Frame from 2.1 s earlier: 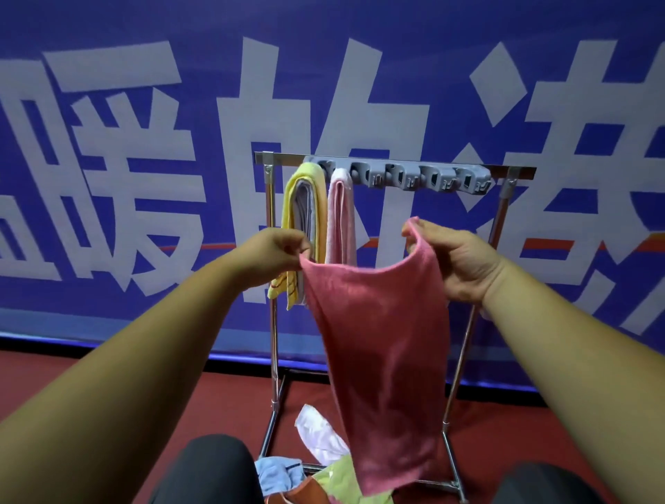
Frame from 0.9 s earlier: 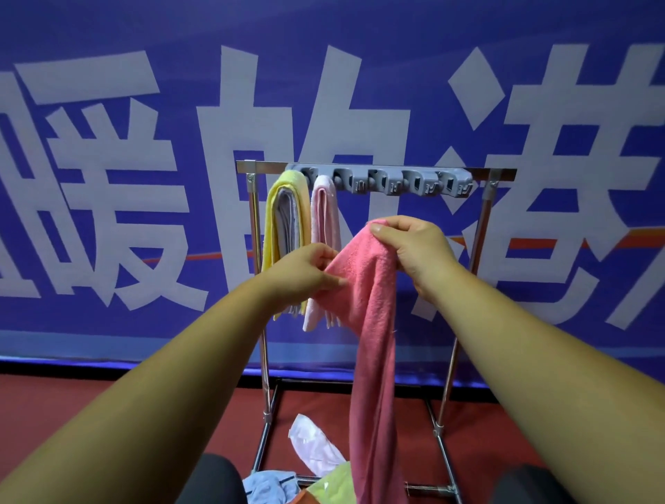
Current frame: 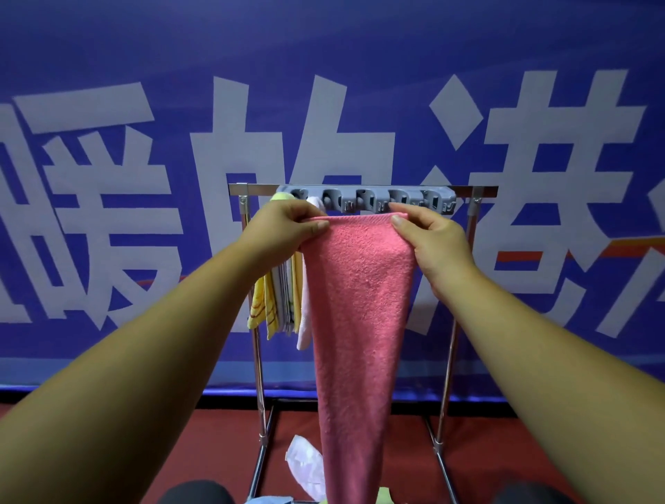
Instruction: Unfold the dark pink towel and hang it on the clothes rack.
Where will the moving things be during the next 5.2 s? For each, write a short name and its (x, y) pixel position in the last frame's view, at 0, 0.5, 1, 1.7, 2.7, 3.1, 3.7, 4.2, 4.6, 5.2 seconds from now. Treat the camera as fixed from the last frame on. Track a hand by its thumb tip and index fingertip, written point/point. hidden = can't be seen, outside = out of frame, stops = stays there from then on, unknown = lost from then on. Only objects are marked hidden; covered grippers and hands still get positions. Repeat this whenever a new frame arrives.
dark pink towel: (356, 348) (338, 347) (324, 338) (322, 366) (322, 356) (319, 359) (339, 352) (345, 337) (348, 360) (347, 352)
left hand: (325, 221)/(329, 221) (312, 199)/(310, 205) (298, 209)/(294, 214) (311, 245)/(311, 241) (318, 243)/(315, 231) (324, 233)/(307, 237) (341, 240)/(345, 238) (328, 224)/(310, 221) (334, 233)/(334, 256) (333, 336)/(334, 336)
right hand: (395, 218)/(394, 202) (385, 209)/(379, 199) (367, 216)/(361, 210) (321, 238)/(319, 239) (322, 253)/(320, 229) (336, 246)/(327, 231) (359, 224)/(337, 247) (341, 286)/(335, 291) (346, 278)/(346, 272) (349, 284)/(353, 285)

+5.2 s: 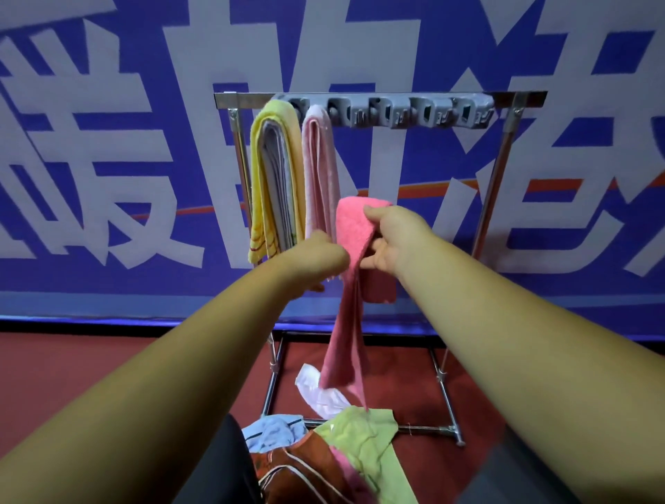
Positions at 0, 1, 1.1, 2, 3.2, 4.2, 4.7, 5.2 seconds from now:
dark pink towel: (355, 286) (342, 276) (339, 275) (323, 207) (328, 218) (329, 206) (333, 204) (331, 199)
left hand: (340, 268)/(341, 269) (336, 186)/(344, 184) (333, 177)/(341, 172) (282, 91)/(283, 94) (300, 123)/(299, 121) (293, 185)/(289, 182) (310, 221)/(314, 220) (315, 272)/(311, 267)
right hand: (358, 210)/(362, 213) (349, 224)/(384, 222) (351, 200)/(363, 203) (361, 86)/(357, 105) (348, 138)/(349, 145) (326, 172)/(328, 164) (315, 193)/(326, 188) (359, 257)/(362, 262)

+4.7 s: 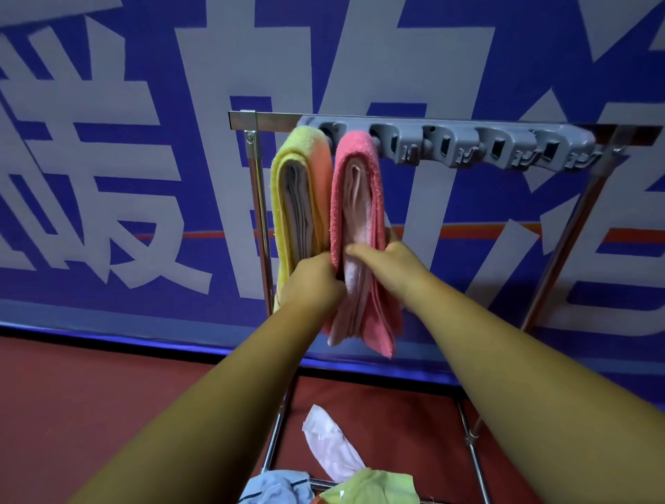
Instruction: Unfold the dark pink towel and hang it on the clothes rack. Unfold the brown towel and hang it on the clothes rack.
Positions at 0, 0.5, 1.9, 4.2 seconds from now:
dark pink towel: (362, 239) (362, 239) (358, 303) (358, 303)
brown towel with orange trim: (317, 500) (317, 500) (317, 500) (381, 490)
left hand: (336, 276)/(341, 274) (338, 337)/(334, 330) outside (338, 413)/(342, 416)
right hand: (347, 247)/(360, 234) (394, 320)/(396, 322) outside (412, 451)/(413, 458)

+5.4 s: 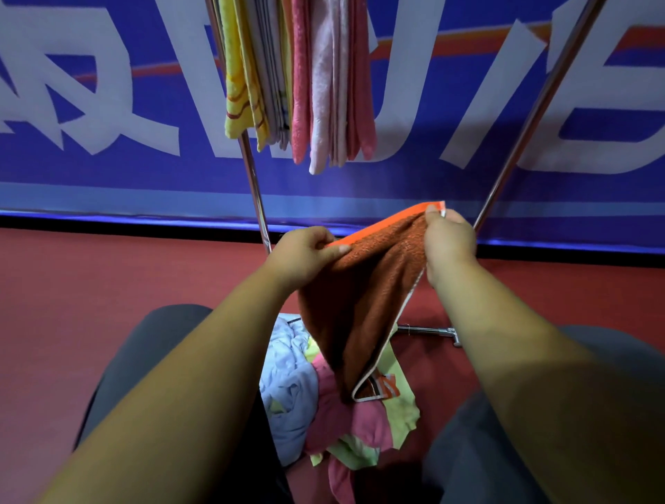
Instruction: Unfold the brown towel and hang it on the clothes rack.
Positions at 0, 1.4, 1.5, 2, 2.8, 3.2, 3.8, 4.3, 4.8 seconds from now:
brown towel with orange trim: (362, 291) (360, 299) (361, 298) (357, 305) (363, 274) (368, 222) (329, 132) (371, 134) (328, 212)
left hand: (346, 247)/(332, 252) (339, 254)/(348, 235) (338, 256)/(348, 232) (347, 256)/(358, 238) (326, 196)/(325, 198) (339, 2)/(325, 18) outside outside outside
right hand: (428, 202)/(416, 215) (363, 234)/(360, 230) (363, 232)/(365, 228) (360, 240)/(359, 233) (411, 176)/(410, 180) (499, 9)/(476, 12) outside outside outside

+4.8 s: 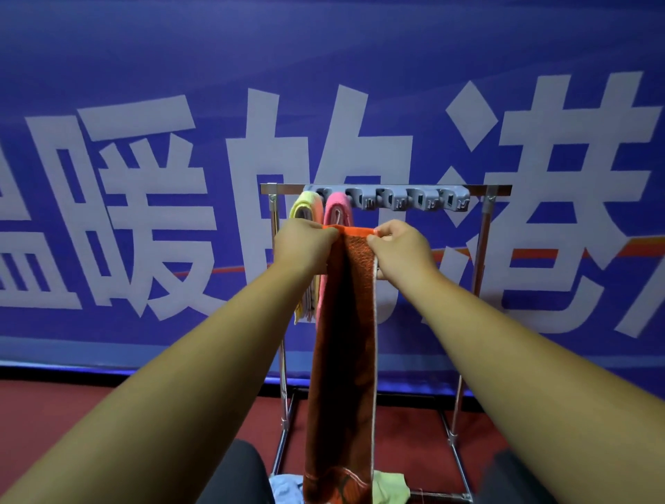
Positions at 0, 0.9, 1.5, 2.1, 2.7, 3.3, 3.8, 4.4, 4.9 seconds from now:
brown towel with orange trim: (344, 364) (360, 357) (341, 352) (356, 335) (359, 365) (366, 320) (361, 306) (361, 315) (369, 280)
left hand: (332, 233)/(335, 241) (352, 238)/(350, 228) (361, 248)/(348, 250) (345, 233)/(346, 230) (344, 269)/(339, 288) (374, 315)/(353, 308) (350, 280)/(355, 284) (354, 271)/(353, 261) (344, 340)/(343, 329)
right hand: (369, 235)/(369, 236) (361, 236)/(356, 235) (367, 215)/(353, 221) (353, 258)/(344, 282) (366, 287)/(361, 293) (380, 279)/(382, 277) (384, 297)/(390, 300) (385, 274)/(377, 272) (397, 246)/(382, 239)

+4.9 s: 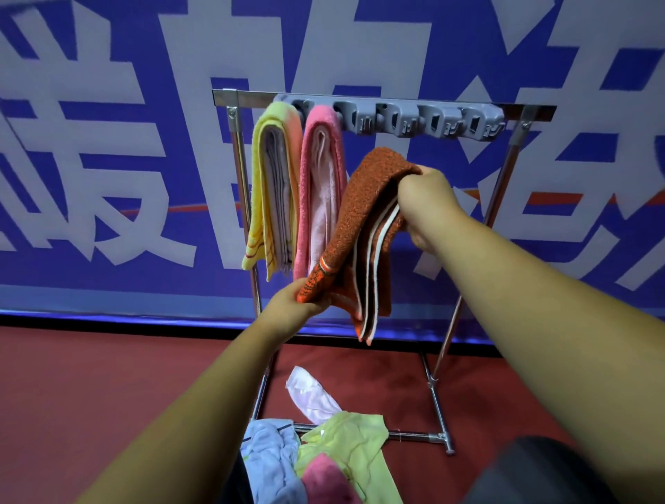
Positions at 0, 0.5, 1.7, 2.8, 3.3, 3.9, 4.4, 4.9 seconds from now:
brown towel with orange trim: (362, 234) (374, 232) (383, 284) (362, 229) (372, 201) (382, 213) (372, 190) (366, 191)
left hand: (326, 306)/(325, 292) (321, 288)/(323, 267) (367, 213)/(352, 208) (340, 155)/(334, 150) (345, 107)/(347, 105) (359, 123)/(365, 123) (362, 192)/(353, 180) (369, 233)/(360, 241)
right hand: (403, 189)/(383, 178) (441, 192)/(432, 179) (377, 182)/(358, 185) (399, 131)/(388, 134) (413, 124)/(405, 111) (408, 150)/(404, 142) (381, 194)/(385, 195) (378, 251)/(379, 258)

